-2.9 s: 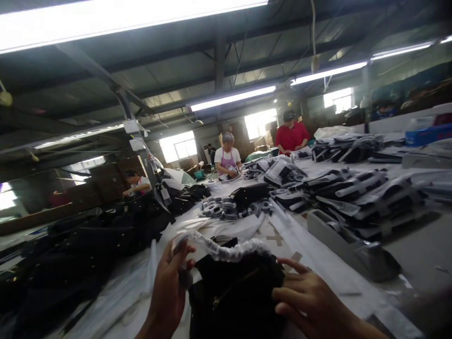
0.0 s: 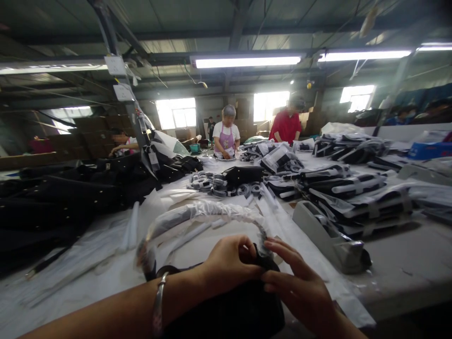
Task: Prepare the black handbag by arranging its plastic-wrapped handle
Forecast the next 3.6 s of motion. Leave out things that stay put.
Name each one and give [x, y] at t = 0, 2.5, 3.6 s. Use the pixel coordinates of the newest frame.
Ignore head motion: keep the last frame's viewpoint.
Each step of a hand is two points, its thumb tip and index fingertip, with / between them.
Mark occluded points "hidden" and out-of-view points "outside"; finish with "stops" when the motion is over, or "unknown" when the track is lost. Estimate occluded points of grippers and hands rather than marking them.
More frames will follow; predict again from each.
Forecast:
black handbag with plastic-wrapped handle: [219, 301] [220, 292] [217, 288]
left hand: [265, 274]/[254, 260] [261, 280]/[262, 285] [257, 277]/[248, 283]
right hand: [273, 281]/[266, 280] [279, 289]/[276, 290] [279, 286]/[275, 286]

